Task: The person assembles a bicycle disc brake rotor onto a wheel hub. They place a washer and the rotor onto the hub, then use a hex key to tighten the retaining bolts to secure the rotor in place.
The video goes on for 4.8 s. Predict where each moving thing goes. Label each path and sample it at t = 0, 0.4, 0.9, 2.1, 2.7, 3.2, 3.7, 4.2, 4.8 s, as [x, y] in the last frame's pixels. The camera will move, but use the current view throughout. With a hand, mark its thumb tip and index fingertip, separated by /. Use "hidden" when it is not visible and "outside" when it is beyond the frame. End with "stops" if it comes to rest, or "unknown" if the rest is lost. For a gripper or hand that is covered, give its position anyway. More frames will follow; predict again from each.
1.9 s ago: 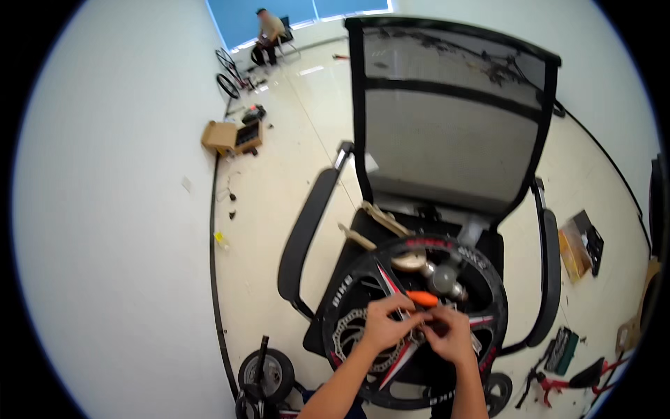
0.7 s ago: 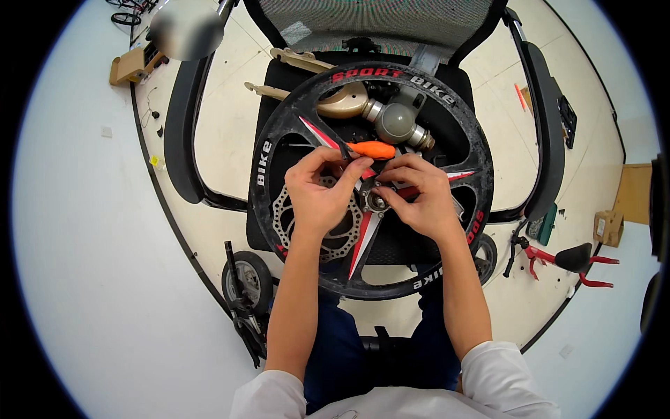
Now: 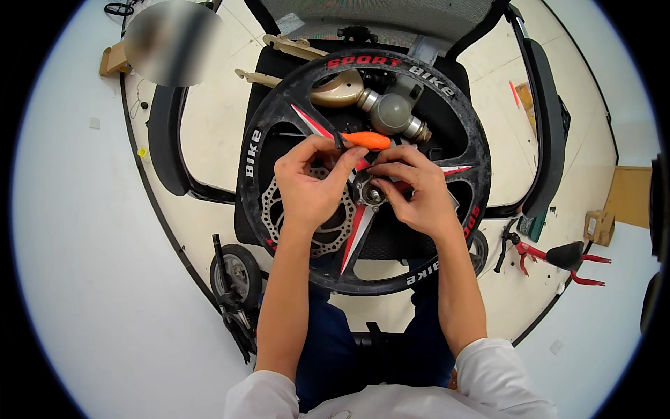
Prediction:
adjustable wrench: [450, 197] [450, 197] [450, 197] [466, 270] [496, 290] hidden hidden hidden outside
left hand: [354, 151]/[347, 148] [362, 149]/[350, 147] [357, 173]/[345, 174] [407, 210]/[394, 191] [402, 258]/[388, 227] [492, 312]/[480, 289] [545, 160]/[526, 150] unknown
right hand: [377, 185]/[375, 172] [395, 182]/[394, 171] [410, 213]/[411, 203] [458, 281]/[456, 282] [461, 319]/[470, 325] unknown

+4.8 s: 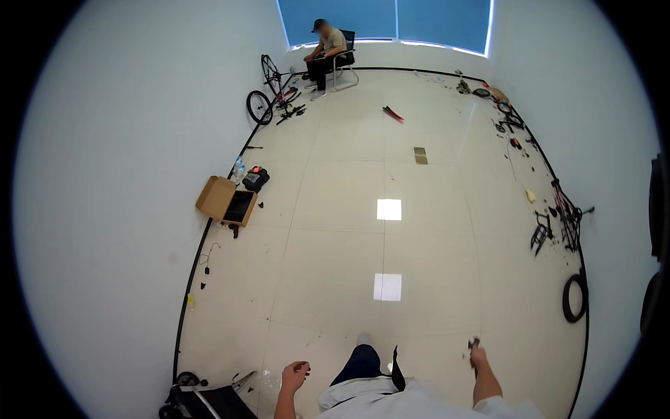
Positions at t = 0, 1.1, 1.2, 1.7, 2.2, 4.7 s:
adjustable wrench: [474, 350] [401, 135] [392, 123] [372, 99] [347, 81] hidden
left hand: [307, 364]/[308, 365] [321, 235]/[323, 238] [325, 228]/[326, 230] [297, 77]/[297, 80] [305, 120]/[306, 123] [367, 107]/[366, 107]
right hand: [474, 341]/[470, 357] [396, 132]/[400, 134] [386, 119]/[390, 122] [366, 99]/[370, 99] [342, 82]/[346, 83] [259, 151]/[259, 151]

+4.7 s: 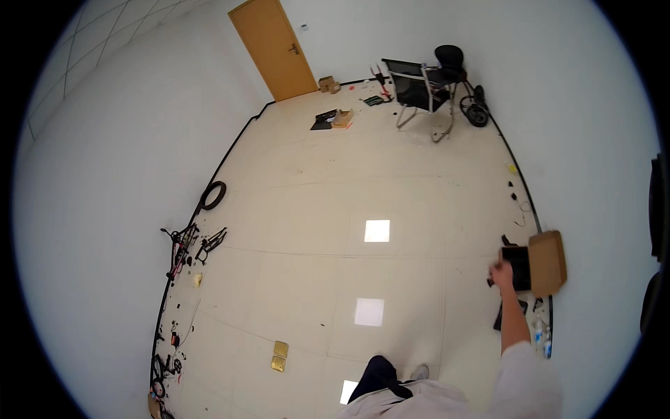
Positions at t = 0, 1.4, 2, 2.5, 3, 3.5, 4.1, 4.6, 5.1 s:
left hand: [326, 396]/[329, 402] [331, 129]/[330, 135] [346, 75]/[344, 78] [390, 48]/[389, 51] [430, 51]/[429, 53] [463, 51]/[464, 52] [466, 47]/[468, 48] [462, 45]/[464, 46] [473, 51]/[475, 53]
right hand: [502, 268]/[504, 272] [409, 108]/[413, 110] [386, 106]/[386, 110] [371, 89]/[368, 89] [399, 76]/[398, 78] [411, 60]/[413, 60] [427, 61]/[428, 62] [413, 65]/[414, 66] [419, 68]/[420, 68]

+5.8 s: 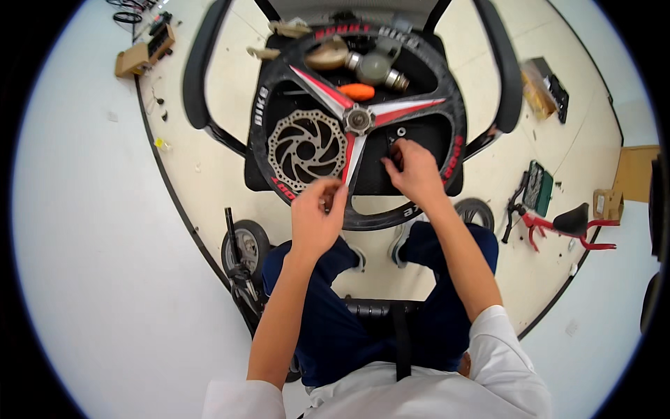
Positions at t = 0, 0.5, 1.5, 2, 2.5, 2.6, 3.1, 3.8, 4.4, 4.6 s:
black L-shaped hex key: hidden hidden [388, 157] [388, 166] [411, 118] [411, 119] [408, 137] [395, 115] [385, 100] [333, 94]
left hand: [342, 187]/[339, 186] [357, 154]/[347, 151] [358, 140]/[348, 115] [352, 140]/[349, 117] [354, 133]/[356, 117] [355, 135]/[360, 119] [380, 139]/[386, 120] [378, 128]/[387, 112] [380, 120]/[362, 120] [355, 101]/[344, 97]
right hand: [387, 161]/[395, 153] [393, 155]/[406, 151] [391, 174]/[405, 173] [390, 186]/[399, 192] [390, 130]/[388, 127] [386, 132]/[386, 128] [390, 144]/[382, 130] [391, 138]/[388, 127] [384, 135]/[383, 124] [380, 139]/[377, 128]

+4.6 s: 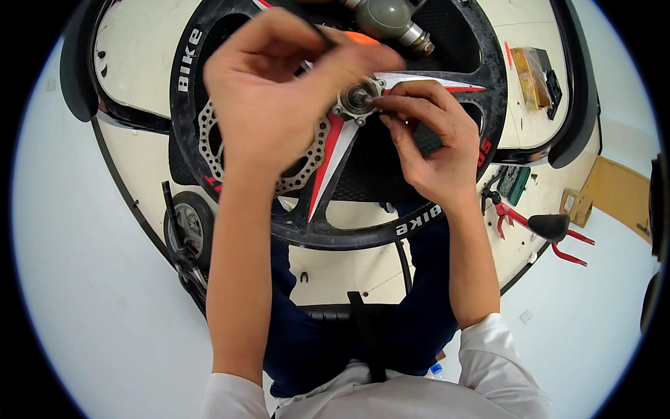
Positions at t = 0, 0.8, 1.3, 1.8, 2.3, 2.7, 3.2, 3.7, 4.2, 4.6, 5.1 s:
black L-shaped hex key: [322, 36] [339, 56] [420, 72] [432, 101] [447, 109] [439, 105] [433, 79] [429, 68] [425, 73] [314, 17] [326, 27]
small dark rotor bolt: [379, 110] [386, 110] hidden hidden hidden hidden [386, 102] [389, 114] [392, 123] [394, 130] hidden
left hand: [369, 58]/[349, 45] [375, 82]/[372, 61] [406, 107]/[402, 89] [407, 117]/[401, 97] [416, 120]/[417, 101] [408, 118]/[415, 100] [403, 100]/[418, 66] [411, 93]/[407, 63] [390, 88]/[401, 70] [318, 49]/[312, 27] [325, 54]/[322, 33]
right hand: [384, 122]/[384, 104] [402, 120]/[403, 84] [398, 118]/[399, 103] [400, 118]/[400, 101] [404, 123]/[411, 102] [401, 118]/[409, 102] [395, 116]/[401, 102] [398, 112]/[401, 99] [393, 114]/[398, 98] [400, 135]/[406, 125] [404, 110]/[405, 105]

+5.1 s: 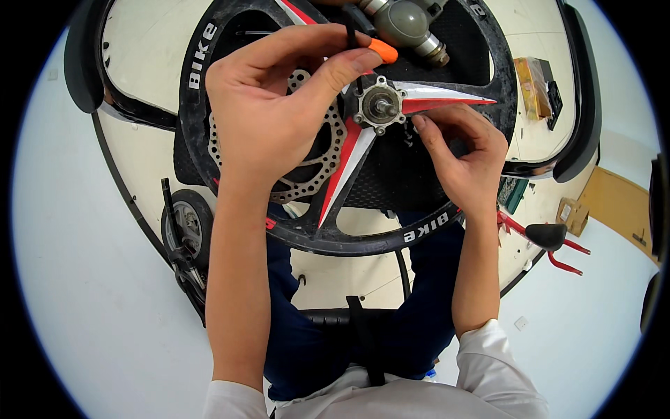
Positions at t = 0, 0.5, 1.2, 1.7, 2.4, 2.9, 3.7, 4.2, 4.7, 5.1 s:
black L-shaped hex key: [351, 31] [361, 53] [348, 33] [354, 40] [279, 90] [393, 60] [354, 24] [308, 35] [358, 70] [344, 90]
small dark rotor bolt: [358, 117] [360, 116] [356, 110] [353, 106] hidden hidden hidden [409, 144] [407, 155] hidden
left hand: [350, 60]/[349, 38] [369, 77]/[353, 40] [361, 63]/[359, 21] [363, 65]/[354, 42] [346, 71]/[377, 27] [367, 92]/[365, 71] [360, 59]/[346, 39] [341, 76]/[333, 58] [358, 106]/[363, 81] [352, 107]/[342, 91]
right hand: [419, 120]/[420, 115] [368, 98]/[375, 76] [360, 90]/[367, 76] [365, 103]/[371, 82] [360, 103]/[366, 90] [369, 103]/[372, 83] [366, 98]/[373, 82] [416, 153]/[423, 144] [430, 124]/[442, 111] [364, 128]/[372, 106]

